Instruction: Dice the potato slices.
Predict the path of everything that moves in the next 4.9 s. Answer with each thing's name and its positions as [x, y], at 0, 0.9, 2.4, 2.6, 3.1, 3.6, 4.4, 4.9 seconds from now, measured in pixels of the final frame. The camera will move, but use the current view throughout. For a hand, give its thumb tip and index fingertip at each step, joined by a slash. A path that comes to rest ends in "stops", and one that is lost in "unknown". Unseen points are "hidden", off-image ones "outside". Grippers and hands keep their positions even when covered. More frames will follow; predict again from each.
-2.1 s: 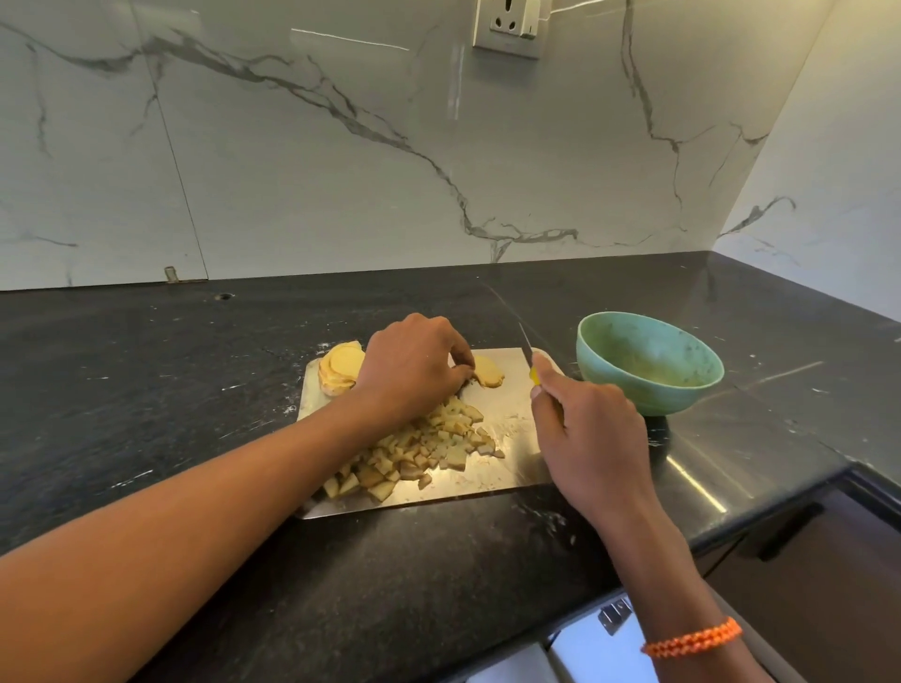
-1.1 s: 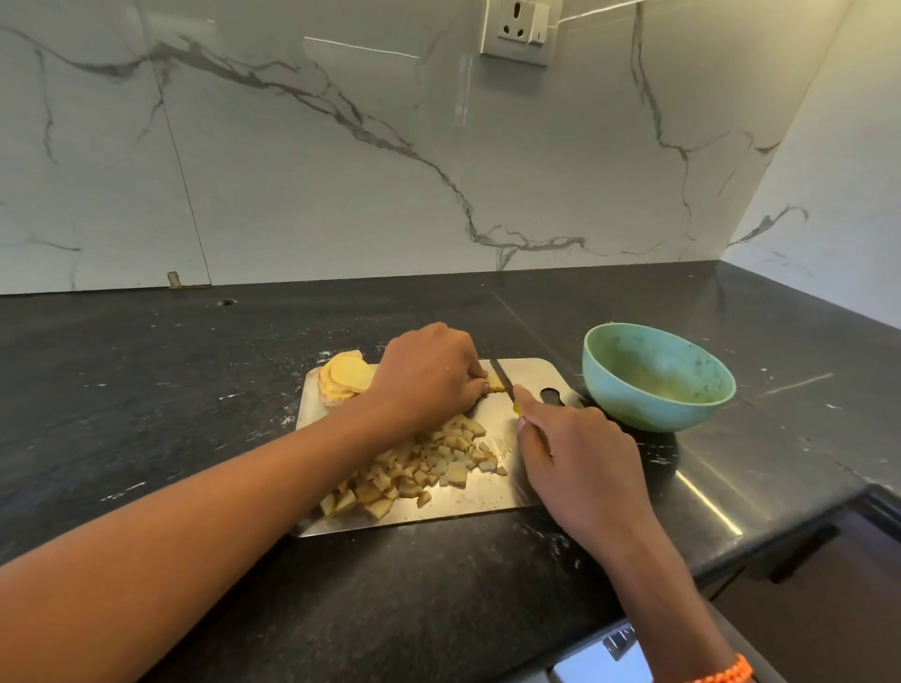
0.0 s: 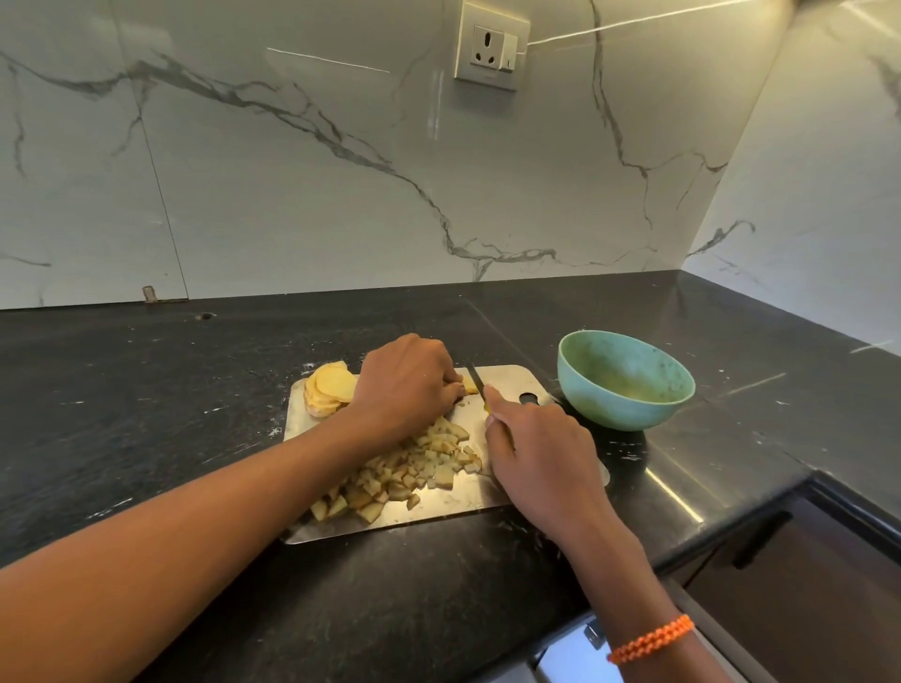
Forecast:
yellow-handled knife: [486, 400] [493, 424] [492, 430] [498, 423] [466, 406] [480, 425] [505, 407] [484, 421]
potato slice cut into strips: [467, 383] [470, 386] [465, 386] [461, 383] [461, 384] [464, 386] [442, 396] [429, 399]
left hand: [467, 376]/[456, 372] [462, 372]/[451, 365] [453, 374]/[442, 368] [445, 366]/[441, 363] [429, 365]/[430, 363] [449, 373]/[435, 376] [414, 361]/[442, 366] [402, 355]/[438, 366]
right hand: [493, 408]/[480, 372] [505, 445]/[490, 399] [499, 450]/[486, 405] [508, 438]/[496, 396] [472, 412]/[459, 378] [489, 440]/[472, 399] [521, 415]/[511, 388] [504, 431]/[490, 404]

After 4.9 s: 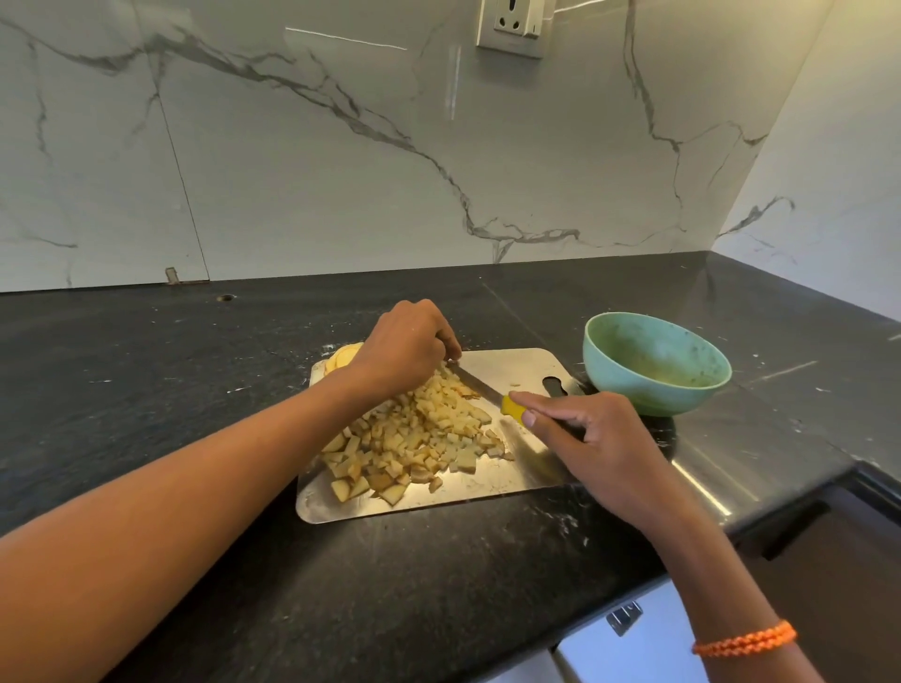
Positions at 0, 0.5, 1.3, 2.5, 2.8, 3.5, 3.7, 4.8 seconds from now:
yellow-handled knife: [508, 404] [533, 385] [527, 388] [533, 393] [526, 382] [520, 377] stops
round potato slice: [348, 355] [348, 355] [364, 366] [506, 382] [493, 367] stops
left hand: [423, 337]/[459, 348] [406, 323]/[430, 327] [355, 387]/[377, 357] [516, 378]/[498, 358] [497, 361]/[490, 344] [502, 362]/[487, 342] [500, 363]/[486, 343] [494, 365]/[480, 346]
right hand: [528, 414]/[514, 387] [553, 391]/[544, 367] [541, 392]/[535, 367] [535, 404]/[531, 362] [529, 388]/[523, 350] [526, 387]/[516, 347] [518, 395]/[508, 357] [522, 389]/[512, 348]

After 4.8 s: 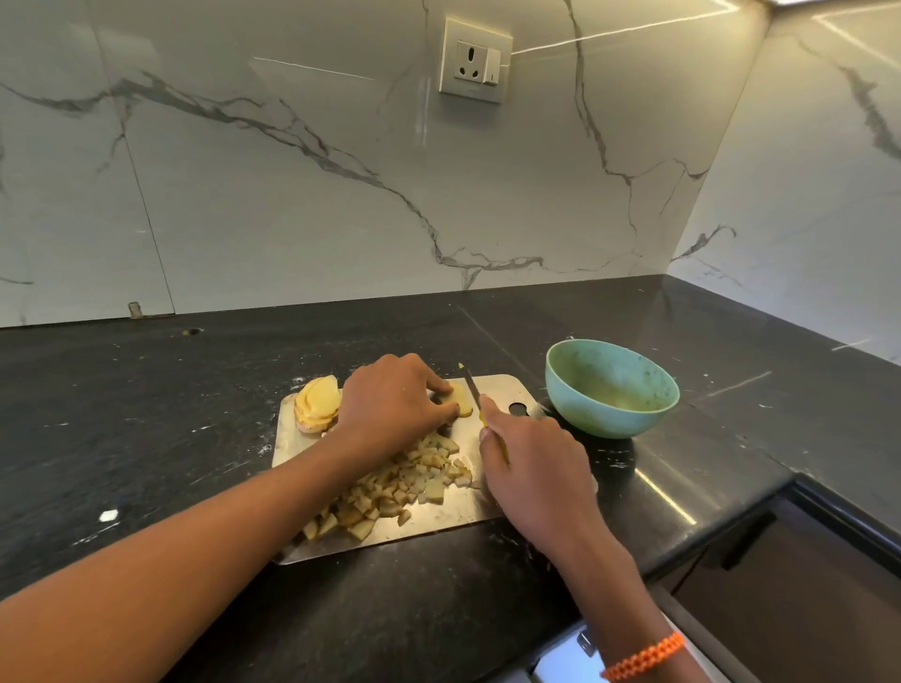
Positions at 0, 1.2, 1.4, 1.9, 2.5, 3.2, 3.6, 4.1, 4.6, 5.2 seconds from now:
yellow-handled knife: [481, 410] [502, 450] [492, 431] [467, 412] [495, 449] [462, 410] [478, 438] [478, 418] [457, 410] [493, 458]
right hand: [485, 419]/[476, 379] [508, 467]/[496, 420] [494, 444]/[488, 400] [469, 426]/[460, 396] [501, 470]/[488, 423] [465, 422]/[454, 390] [485, 461]/[471, 414] [483, 429]/[474, 389] [462, 423]/[450, 394] [497, 479]/[484, 436]

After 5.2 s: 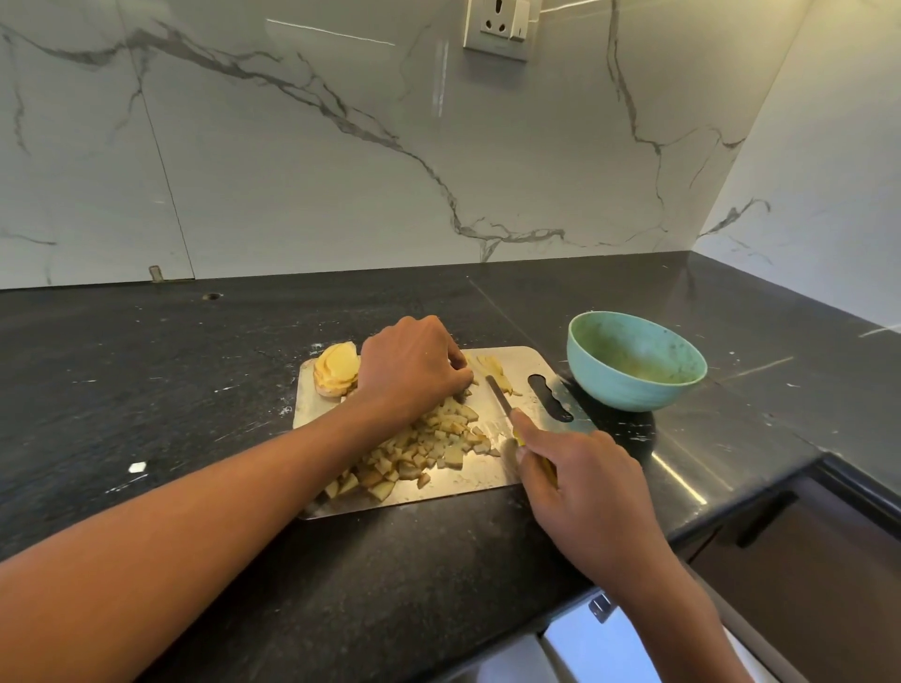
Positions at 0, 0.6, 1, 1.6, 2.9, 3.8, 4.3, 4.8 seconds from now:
yellow-handled knife: [514, 425] [477, 382] [480, 384] [534, 384] [537, 374] [538, 375] [533, 381] [534, 383]
left hand: [472, 361]/[462, 350] [450, 350]/[451, 349] [465, 354]/[463, 351] [465, 353]/[463, 352] [506, 358]/[513, 361] [475, 356]/[515, 360] [482, 367]/[510, 357] [495, 362]/[476, 352]
right hand: [518, 446]/[506, 403] [484, 389]/[472, 357] [484, 402]/[471, 369] [540, 401]/[531, 362] [542, 380]/[536, 346] [543, 381]/[538, 349] stops

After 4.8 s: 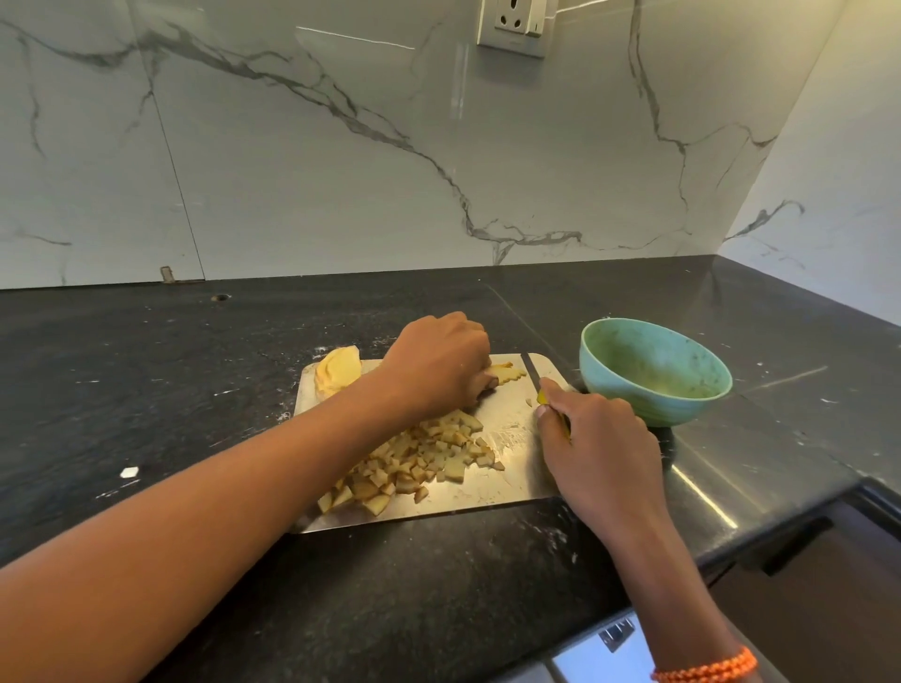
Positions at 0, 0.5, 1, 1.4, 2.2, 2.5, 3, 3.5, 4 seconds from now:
yellow-handled knife: [542, 394] [536, 399] [523, 402] [526, 400] [527, 399] [526, 399] [527, 399] stops
left hand: [502, 369]/[483, 359] [484, 372]/[483, 364] [497, 373]/[495, 369] [496, 366]/[499, 368] [480, 345]/[487, 339] [498, 357]/[498, 351] [493, 358]/[494, 352] [508, 377]/[498, 353] [503, 372]/[485, 357]
right hand: [547, 396]/[542, 363] [539, 400]/[537, 363] [525, 409]/[516, 372] [529, 405]/[520, 371] [531, 401]/[524, 366] [529, 402]/[524, 365] [530, 403]/[524, 366] [529, 405]/[524, 368] [538, 407]/[531, 369]

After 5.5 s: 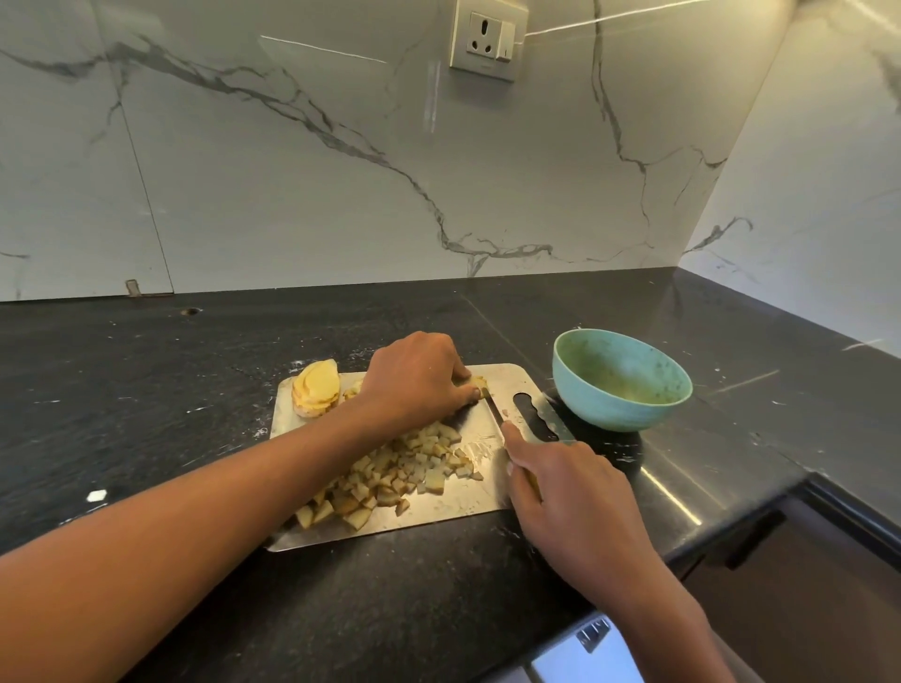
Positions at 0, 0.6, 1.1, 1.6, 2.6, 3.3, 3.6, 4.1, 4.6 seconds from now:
yellow-handled knife: [504, 428] [490, 399] [486, 405] [508, 442] [483, 401] [501, 437] [508, 423] [475, 402] [500, 446]
left hand: [482, 381]/[466, 365] [477, 384]/[458, 363] [474, 383]/[458, 366] [474, 381]/[458, 360] [471, 384]/[451, 371] [469, 383]/[453, 374] [464, 382]/[451, 368] [462, 383]/[449, 372] [457, 377]/[444, 370]
right hand: [512, 451]/[498, 402] [494, 406]/[486, 368] [489, 416]/[476, 380] [514, 456]/[512, 404] [491, 407]/[488, 390] [503, 449]/[497, 413] [509, 439]/[503, 406] [481, 409]/[473, 388] [503, 454]/[492, 419]

